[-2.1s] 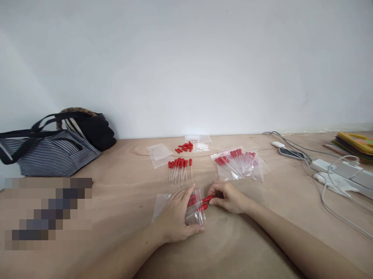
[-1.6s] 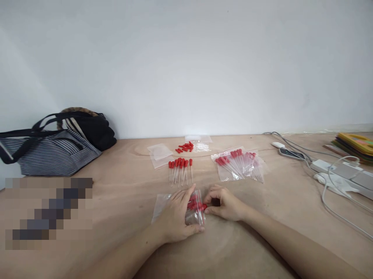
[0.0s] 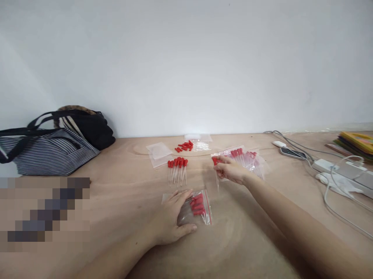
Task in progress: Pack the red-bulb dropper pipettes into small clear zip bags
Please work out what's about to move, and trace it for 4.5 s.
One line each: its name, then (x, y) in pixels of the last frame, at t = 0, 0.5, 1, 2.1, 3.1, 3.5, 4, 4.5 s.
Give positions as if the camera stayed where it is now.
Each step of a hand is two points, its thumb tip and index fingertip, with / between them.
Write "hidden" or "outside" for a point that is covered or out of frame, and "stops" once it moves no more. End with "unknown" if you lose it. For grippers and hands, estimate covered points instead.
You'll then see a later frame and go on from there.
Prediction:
clear zip bag: (189, 208) (190, 206) (190, 207) (201, 219) (202, 178) (202, 176) stops
bunch of red-bulb droppers: (192, 208) (192, 208) (192, 208) (205, 223) hidden hidden hidden hidden
single red-bulb dropper: (217, 172) (226, 193) (210, 212) hidden hidden hidden hidden hidden
left hand: (195, 229)/(194, 192) (195, 226)/(193, 188) (196, 226)/(194, 189) (212, 243)/(210, 202) (202, 195)/(197, 192) (199, 189)/(199, 193) (200, 190)/(200, 193) (197, 188)/(198, 189)
right hand: (215, 168)/(210, 161) (223, 188)/(226, 179) (215, 217)/(217, 209) (209, 204)/(211, 204) (218, 190)/(216, 179) (214, 186)/(213, 189) (214, 186)/(212, 191) (214, 187)/(211, 185)

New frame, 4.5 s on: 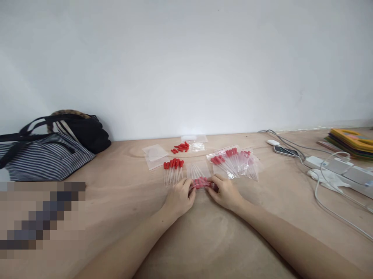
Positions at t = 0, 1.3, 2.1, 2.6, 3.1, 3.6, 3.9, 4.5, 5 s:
right hand: (210, 187)/(207, 185) (205, 185)/(207, 181) (210, 185)/(210, 185) (215, 183)/(213, 186) (214, 184)/(209, 182) (209, 183)/(208, 178) (211, 183)/(208, 182) (210, 180)/(210, 182) (210, 178)/(210, 183)

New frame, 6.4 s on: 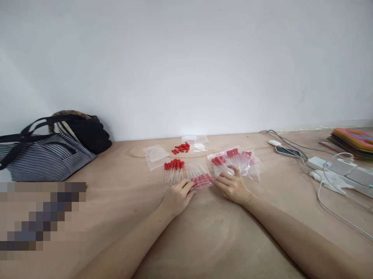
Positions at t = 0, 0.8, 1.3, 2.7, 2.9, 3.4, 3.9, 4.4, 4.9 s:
right hand: (217, 181)/(214, 183) (214, 182)/(211, 183) (211, 181)/(208, 183) (209, 182)/(206, 184) (209, 183)/(206, 185) (214, 182)/(211, 183) (211, 181)/(208, 182) (211, 180)/(206, 180) (208, 181)/(204, 182)

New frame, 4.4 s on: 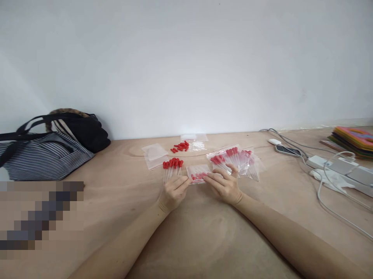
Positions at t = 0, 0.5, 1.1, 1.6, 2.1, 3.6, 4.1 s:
clear zip bag: (198, 174) (197, 174) (198, 174) (197, 175) (208, 166) (232, 161) (232, 161)
clear zip bag: (154, 153) (154, 153) (154, 153) (154, 153) (154, 153) (136, 155) (163, 206)
left hand: (189, 183)/(195, 182) (193, 185)/(198, 184) (193, 185)/(198, 183) (194, 185)/(199, 184) (186, 170)/(186, 159) (145, 156)/(144, 158) (175, 228)/(171, 207)
right hand: (209, 179)/(205, 179) (207, 181)/(202, 181) (212, 180)/(208, 182) (213, 181)/(211, 182) (216, 169)/(214, 169) (220, 174)/(218, 174) (208, 191)/(205, 191)

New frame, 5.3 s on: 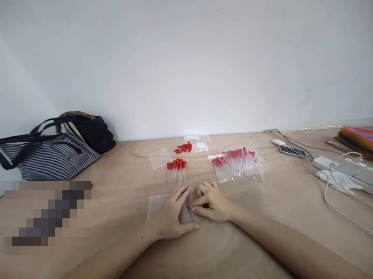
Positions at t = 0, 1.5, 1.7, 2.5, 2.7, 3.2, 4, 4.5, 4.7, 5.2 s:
bunch of red-bulb droppers: (182, 170) (183, 171) (186, 173) (207, 170) (213, 182) (214, 187) (207, 198) (202, 206) (202, 206) (187, 208)
bunch of red-bulb droppers: (179, 170) (180, 171) (182, 171) (197, 171) stops
right hand: (194, 210)/(191, 210) (185, 172)/(182, 172) (188, 172)/(186, 172) (204, 179)/(200, 179) (215, 179)/(210, 178) (212, 178)/(213, 183) (204, 207)/(197, 196) (213, 224)/(206, 199) (217, 215)/(210, 198) (195, 211)/(198, 203)

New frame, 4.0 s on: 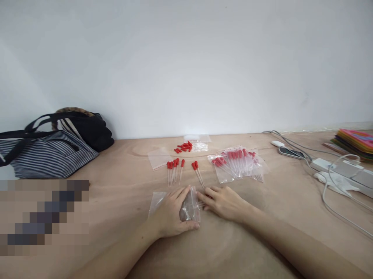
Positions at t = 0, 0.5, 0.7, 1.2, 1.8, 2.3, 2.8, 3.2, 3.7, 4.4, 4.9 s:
bunch of red-bulb droppers: (208, 199) (203, 207) (203, 206) (187, 209) (185, 206) stops
bunch of red-bulb droppers: (198, 171) (198, 171) (198, 171) (198, 171) (198, 167) (211, 180) (217, 190) (216, 190) (203, 202) (194, 209) (196, 209)
left hand: (198, 228)/(192, 187) (200, 229)/(194, 187) (200, 229)/(194, 187) (201, 230)/(194, 189) (200, 230)/(192, 188) (197, 229)/(189, 182) (198, 228)/(189, 182) (198, 229)/(190, 183) (197, 228)/(190, 183) (200, 231)/(192, 183) (181, 224)/(184, 199)
right hand: (205, 208)/(198, 196) (214, 225)/(207, 199) (218, 215)/(211, 198) (196, 211)/(199, 203) (194, 171)/(199, 163) (205, 176)/(206, 169) (216, 184)/(218, 179) (214, 185)/(217, 180) (203, 202)/(203, 193) (201, 213)/(196, 206) (206, 209)/(202, 205)

